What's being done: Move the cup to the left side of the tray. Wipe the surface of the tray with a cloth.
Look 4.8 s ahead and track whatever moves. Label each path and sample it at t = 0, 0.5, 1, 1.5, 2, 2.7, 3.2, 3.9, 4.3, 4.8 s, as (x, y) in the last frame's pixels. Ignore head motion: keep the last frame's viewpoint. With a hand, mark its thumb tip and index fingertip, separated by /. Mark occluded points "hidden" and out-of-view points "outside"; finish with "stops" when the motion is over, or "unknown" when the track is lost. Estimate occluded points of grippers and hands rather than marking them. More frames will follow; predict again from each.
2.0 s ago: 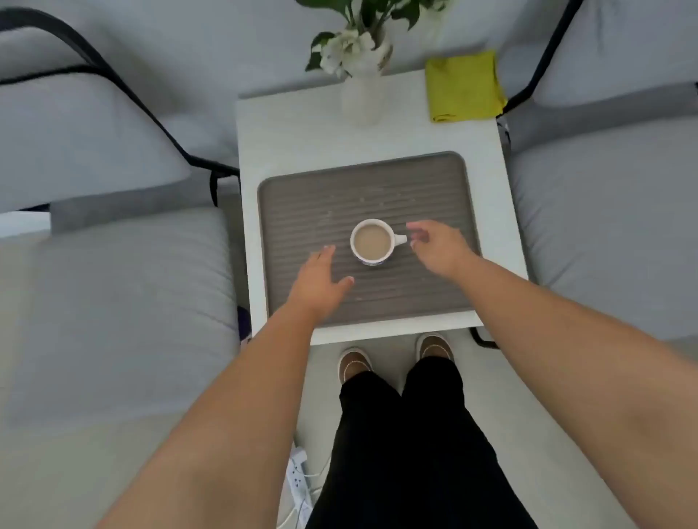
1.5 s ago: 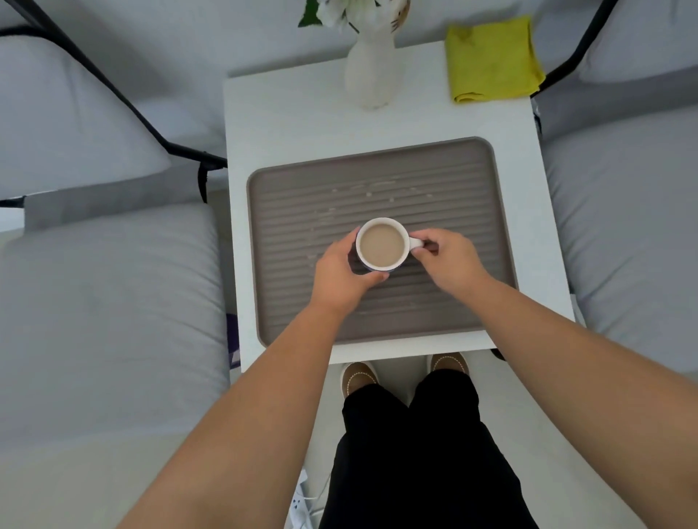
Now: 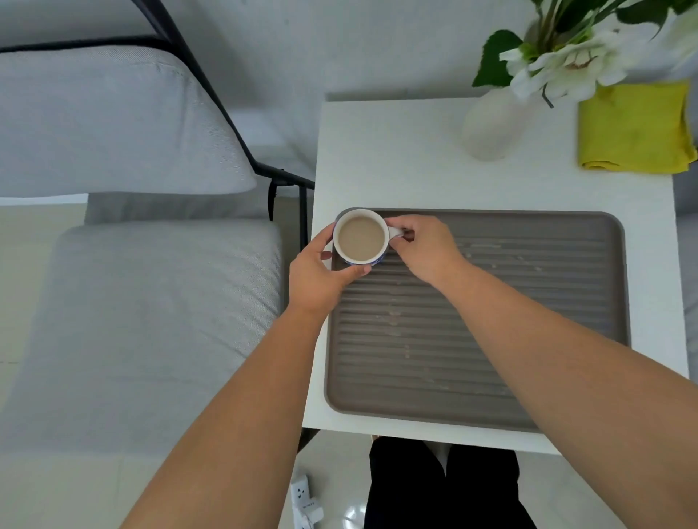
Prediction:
yellow cloth: (635, 128) (635, 128) (635, 128) (635, 128) (647, 125) (559, 297) (548, 295) (472, 270) (488, 265) (528, 276)
left hand: (371, 269)/(340, 222) (405, 301)/(325, 257) (542, 275)/(511, 223) (600, 199)/(581, 173) (663, 142)/(640, 139) (508, 333)/(513, 311) (354, 341)/(346, 311) (356, 325)/(340, 291) stops
right hand: (396, 237)/(381, 222) (457, 253)/(446, 228) (617, 243)/(607, 222) (659, 185)/(664, 160) (672, 167)/(661, 161) (606, 345)/(597, 324) (514, 289)/(542, 264) (415, 274)/(422, 256) (438, 266)/(432, 253) (476, 260)/(474, 247)

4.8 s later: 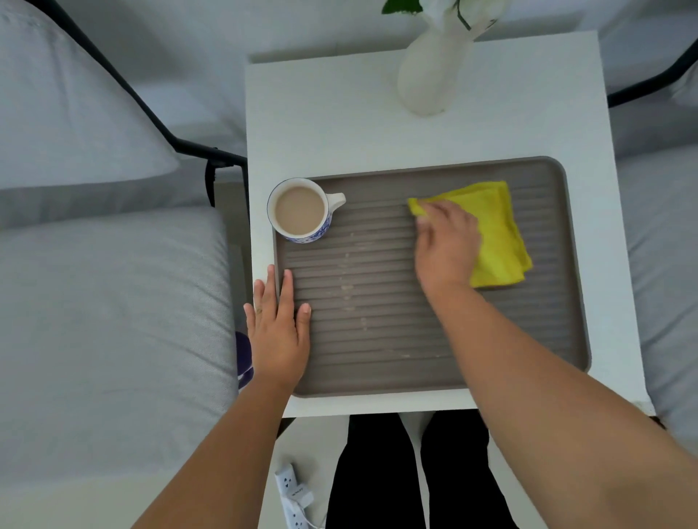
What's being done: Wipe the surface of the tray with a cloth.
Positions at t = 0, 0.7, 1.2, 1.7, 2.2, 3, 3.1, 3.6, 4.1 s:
yellow cloth: (478, 233) (539, 231) (413, 226) (474, 220) (453, 230) (516, 241) (540, 244) (365, 270) (447, 262)
right hand: (424, 222)/(421, 209) (494, 206)/(492, 199) (358, 239)/(358, 219) (444, 246)/(435, 234) (409, 241)/(408, 218) (478, 247)/(473, 230) (497, 245)/(497, 229) (332, 297)/(327, 266) (419, 288)/(406, 266)

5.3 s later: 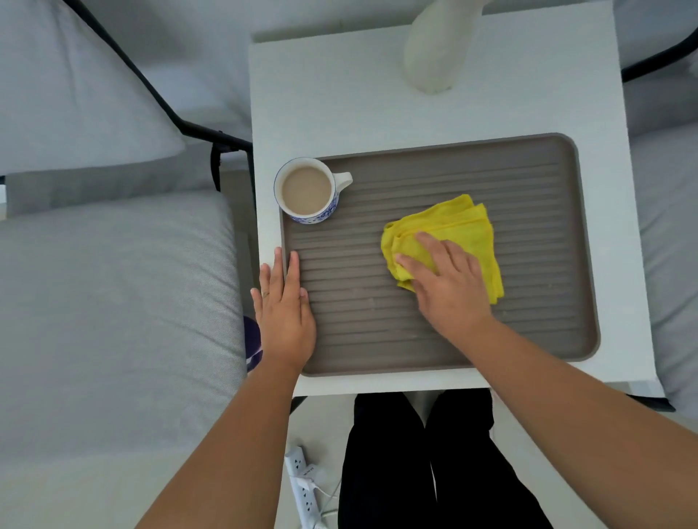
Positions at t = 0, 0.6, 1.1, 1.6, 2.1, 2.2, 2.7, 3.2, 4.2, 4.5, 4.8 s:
yellow cloth: (444, 249) (405, 256) (552, 291) (378, 288) (554, 290) (567, 302) (383, 300) (527, 300) (435, 318) (577, 325) (556, 346)
right hand: (418, 279)/(403, 258) (380, 290)/(366, 272) (510, 296)/(506, 271) (351, 315)/(339, 293) (515, 304)/(508, 282) (529, 309)/(522, 286) (355, 339)/(343, 310) (494, 320)/(485, 297) (415, 355)/(396, 336) (545, 353)/(530, 327) (517, 362)/(505, 333)

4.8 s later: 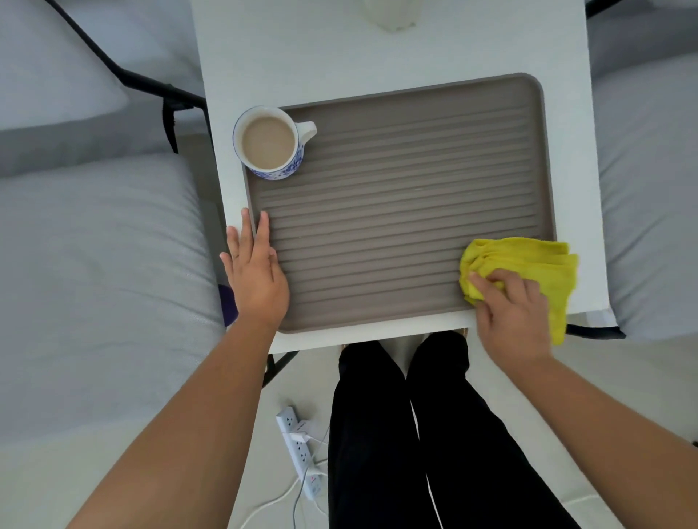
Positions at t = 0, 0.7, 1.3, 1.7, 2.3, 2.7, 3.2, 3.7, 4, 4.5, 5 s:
yellow cloth: (520, 284) (362, 279) (382, 237) (344, 230) (448, 230) (356, 242) (482, 251) (335, 259) (396, 252) (430, 246) (382, 205)
left hand: (263, 252)/(260, 212) (260, 250)/(248, 211) (254, 250)/(240, 215) stops
right hand: (485, 302)/(474, 277) (338, 302)/(323, 282) (355, 256)/(346, 240) (317, 264)/(303, 243) (436, 269)/(408, 255) (346, 285)/(324, 271) (458, 283)/(439, 260) (316, 303)/(295, 287) (385, 296)/(357, 281) (393, 266)/(387, 244) (349, 220)/(342, 202)

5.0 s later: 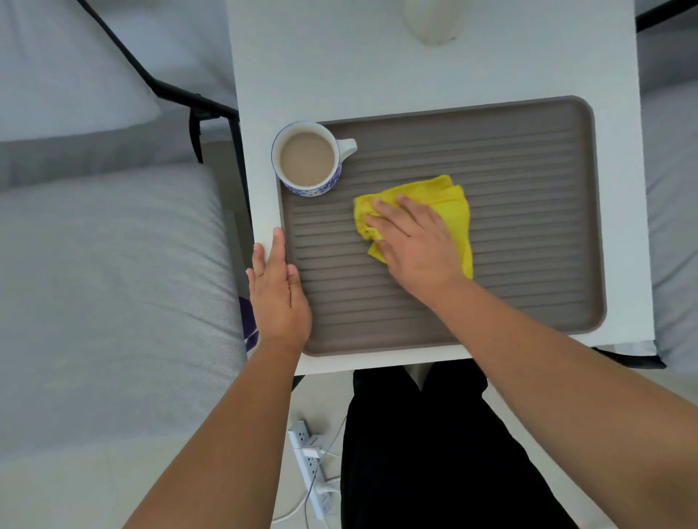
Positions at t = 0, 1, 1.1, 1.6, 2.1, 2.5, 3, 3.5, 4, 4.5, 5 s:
yellow cloth: (417, 224) (479, 220) (456, 224) (411, 207) (431, 196) (568, 205) (414, 157) (549, 193) (364, 246) (459, 255) (457, 259)
left hand: (283, 267)/(273, 231) (285, 265)/(274, 229) (284, 264)/(274, 230) (285, 266)/(275, 230) (285, 266)/(275, 231) (283, 265)/(273, 231) (284, 264)/(275, 231) (284, 265)/(275, 231) (286, 266)/(275, 232) (285, 265)/(276, 232) (416, 273)/(390, 256)
right hand: (382, 238)/(374, 219) (439, 218)/(436, 199) (415, 223)/(410, 203) (375, 211)/(368, 181) (397, 208)/(386, 187) (528, 189)/(544, 164) (376, 181)/(365, 156) (502, 186)/(513, 161) (330, 273)/(322, 236) (426, 294)/(413, 260) (478, 242)/(481, 204)

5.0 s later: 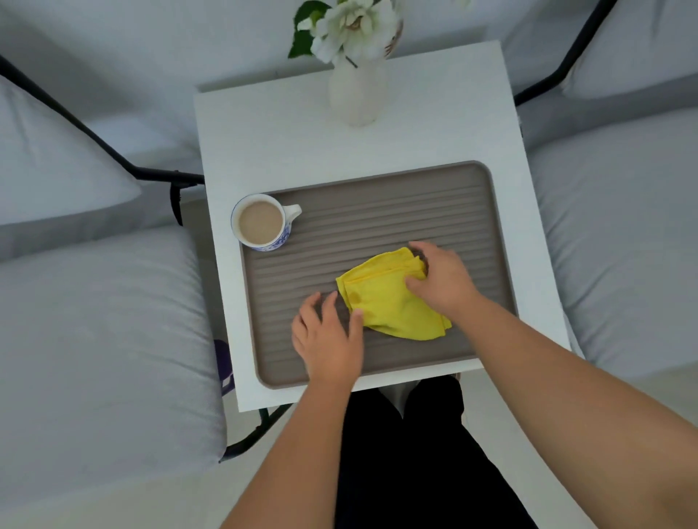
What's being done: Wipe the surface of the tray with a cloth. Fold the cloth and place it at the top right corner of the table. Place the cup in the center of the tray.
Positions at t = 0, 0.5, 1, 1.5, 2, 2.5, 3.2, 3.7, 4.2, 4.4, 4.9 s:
yellow cloth: (393, 294) (409, 290) (403, 286) (394, 279) (405, 284) (447, 317) (461, 138) (458, 101) (465, 98) stops
left hand: (356, 309)/(336, 296) (374, 276)/(375, 253) (368, 266)/(368, 266) (363, 283)/(338, 280) (381, 295)/(363, 297) (427, 330)/(419, 320) (436, 147)/(429, 122) (438, 123)/(433, 104) (438, 142)/(442, 112) (387, 198)/(392, 179) (288, 255)/(242, 227)
right hand: (407, 279)/(409, 247) (449, 277)/(453, 263) (412, 275)/(414, 251) (416, 247)/(426, 230) (423, 248)/(434, 235) (458, 296)/(449, 286) (500, 139)/(497, 115) (497, 102)/(506, 74) (491, 124)/(486, 106) (466, 177)/(455, 159) (332, 206)/(320, 194)

